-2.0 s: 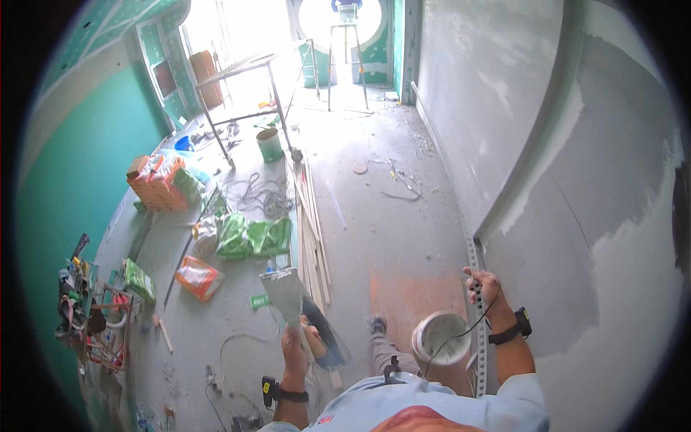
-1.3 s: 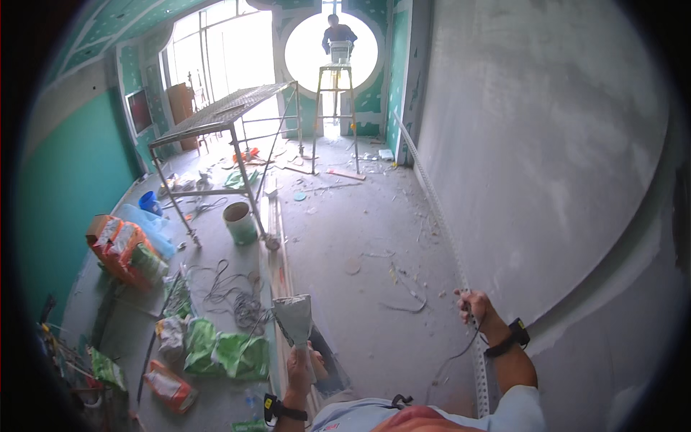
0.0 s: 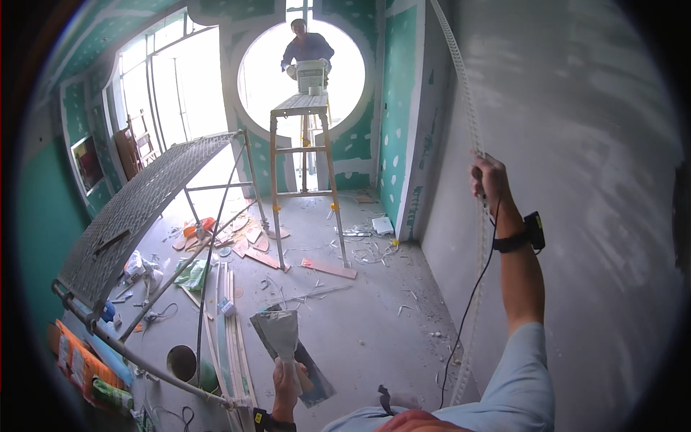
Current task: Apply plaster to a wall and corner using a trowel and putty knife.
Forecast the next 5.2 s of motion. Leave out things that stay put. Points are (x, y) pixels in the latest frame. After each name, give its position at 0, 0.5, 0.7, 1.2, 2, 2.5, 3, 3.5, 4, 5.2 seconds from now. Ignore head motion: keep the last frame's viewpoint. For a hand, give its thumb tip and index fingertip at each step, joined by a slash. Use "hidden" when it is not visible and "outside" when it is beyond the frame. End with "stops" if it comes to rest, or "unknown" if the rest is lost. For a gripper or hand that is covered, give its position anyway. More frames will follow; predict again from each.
white perforated corner bead strip: (477, 157) (422, 137) (405, 139) (381, 122) (348, 119) (338, 116) (342, 116) (349, 123) (350, 126) (341, 130)
plaster-covered putty knife: (283, 338) (286, 268) (284, 256) (269, 225) (272, 219) (275, 219) (271, 224) (276, 208) (275, 208) (278, 212)
rectangular steel trowel: (304, 369) (316, 289) (312, 274) (294, 238) (299, 226) (301, 225) (297, 229) (301, 214) stops
left hand: (286, 362)/(294, 358) (296, 284)/(301, 283) (294, 269)/(299, 270) (280, 235)/(282, 238) (290, 223)/(286, 228) (295, 223)/(292, 229) (292, 229)/(291, 234) (296, 213)/(293, 218) stops
right hand: (476, 156)/(468, 161) (420, 133)/(416, 137) (404, 135)/(400, 141) (378, 119)/(376, 124) (349, 113)/(346, 118) (341, 112)/(338, 116) (344, 111)/(341, 116) (349, 122)/(348, 125) (351, 125)/(349, 129) (354, 140)/(355, 142)

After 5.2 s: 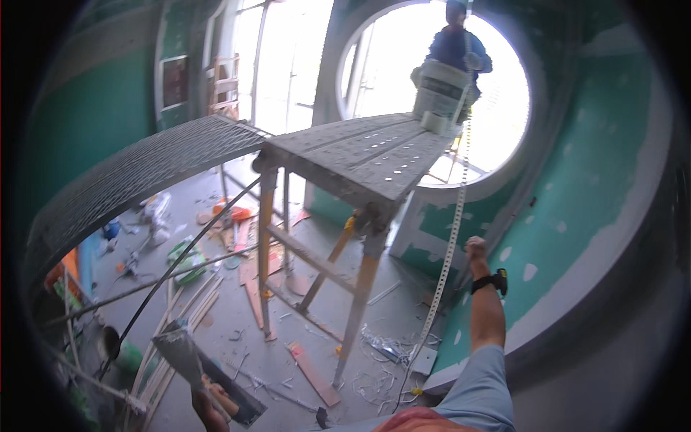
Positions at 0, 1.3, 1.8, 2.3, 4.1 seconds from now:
plaster-covered putty knife: (181, 357) hidden hidden hidden (58, 200)
rectangular steel trowel: (219, 384) hidden hidden hidden (62, 205)
right hand: (471, 236)/(471, 241) outside unknown

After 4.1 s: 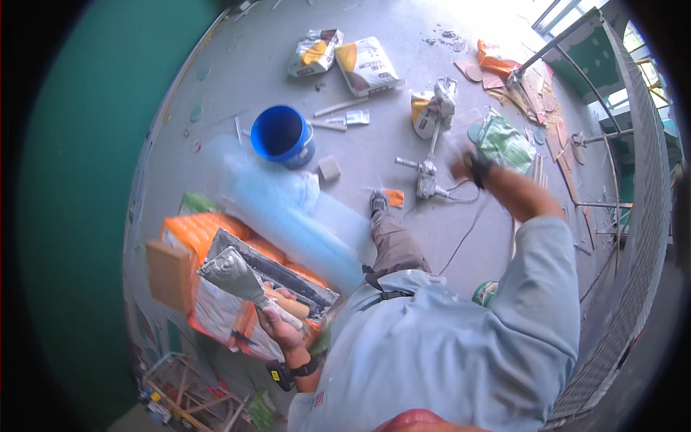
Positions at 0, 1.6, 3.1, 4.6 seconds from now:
plaster-covered putty knife: (240, 281) outside outside (564, 6)
rectangular steel trowel: (279, 278) outside outside outside
left hand: (264, 309)/(267, 283) outside outside outside/(557, 5)
right hand: (445, 158)/(442, 150) outside outside outside

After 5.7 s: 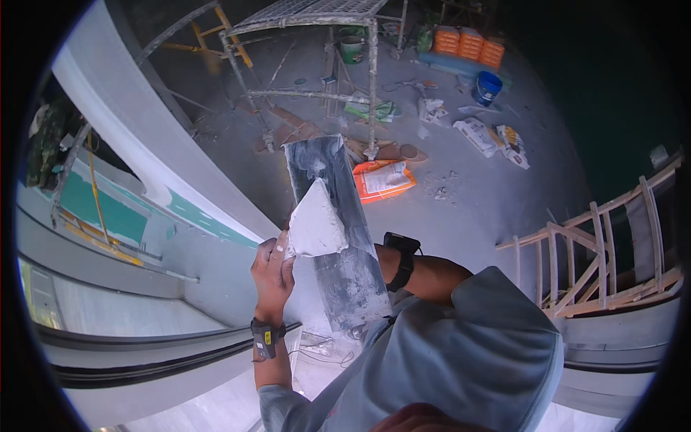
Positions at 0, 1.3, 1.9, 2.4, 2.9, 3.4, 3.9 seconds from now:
plaster-covered putty knife: (313, 227) (543, 124) (577, 133) (590, 132) (581, 103) (566, 83) (551, 63)
rectangular steel trowel: (338, 238) (583, 145) (579, 150) (594, 144) (586, 116) (572, 94) (557, 73)
left hand: (288, 254)/(285, 232) (535, 115)/(529, 121) (572, 125)/(571, 132) (586, 128)/(584, 131) (583, 107)/(580, 110) (569, 87)/(569, 90) (554, 66)/(553, 68)
right hand: (313, 231)/(300, 241) (578, 138)/(573, 136) (586, 159)/(586, 162) (599, 145)/(599, 148) (584, 112)/(584, 110) (579, 116)/(578, 116) (578, 144)/(578, 145)

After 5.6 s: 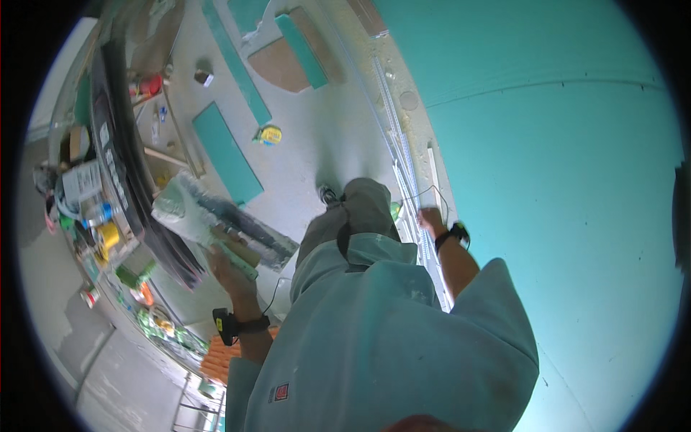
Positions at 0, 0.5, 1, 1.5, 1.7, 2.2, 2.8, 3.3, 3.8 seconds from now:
plaster-covered putty knife: (188, 217) (125, 47) (127, 3) hidden hidden hidden hidden hidden hidden
rectangular steel trowel: (240, 228) (156, 45) outside hidden hidden hidden hidden hidden hidden
left hand: (211, 250)/(217, 231) (133, 53)/(142, 54) outside unknown
right hand: (415, 206)/(414, 211) (356, 54)/(356, 54) outside outside outside outside unknown

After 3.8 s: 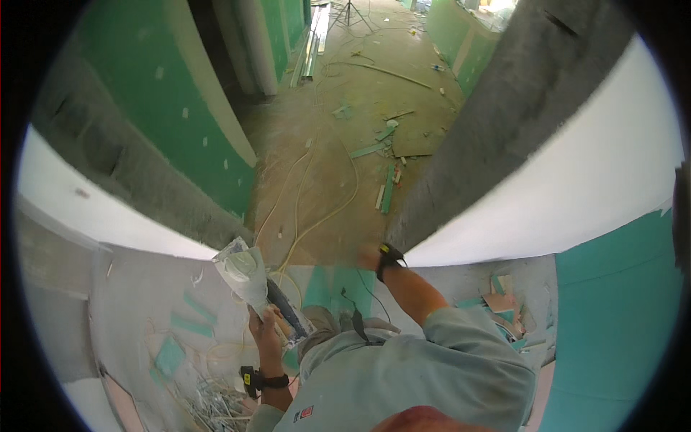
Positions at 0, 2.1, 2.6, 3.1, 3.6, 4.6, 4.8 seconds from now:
plaster-covered putty knife: (246, 278) (357, 28) (375, 31) (377, 21) (379, 17) (390, 11) (396, 11)
rectangular steel trowel: (280, 308) (359, 34) (375, 34) (379, 26) (383, 19) (392, 14) (396, 14)
left hand: (263, 312)/(263, 300) (355, 29)/(357, 33) (371, 32)/(372, 34) (376, 23)/(377, 24) (380, 17)/(381, 19) (390, 12)/(391, 14) (395, 12)/(396, 14)
right hand: (359, 266)/(362, 265) (415, 100)/(415, 100) (411, 65)/(409, 66) (430, 62)/(429, 62) (409, 14)/(408, 15) (430, 13)/(429, 13) (426, 10)/(425, 10)

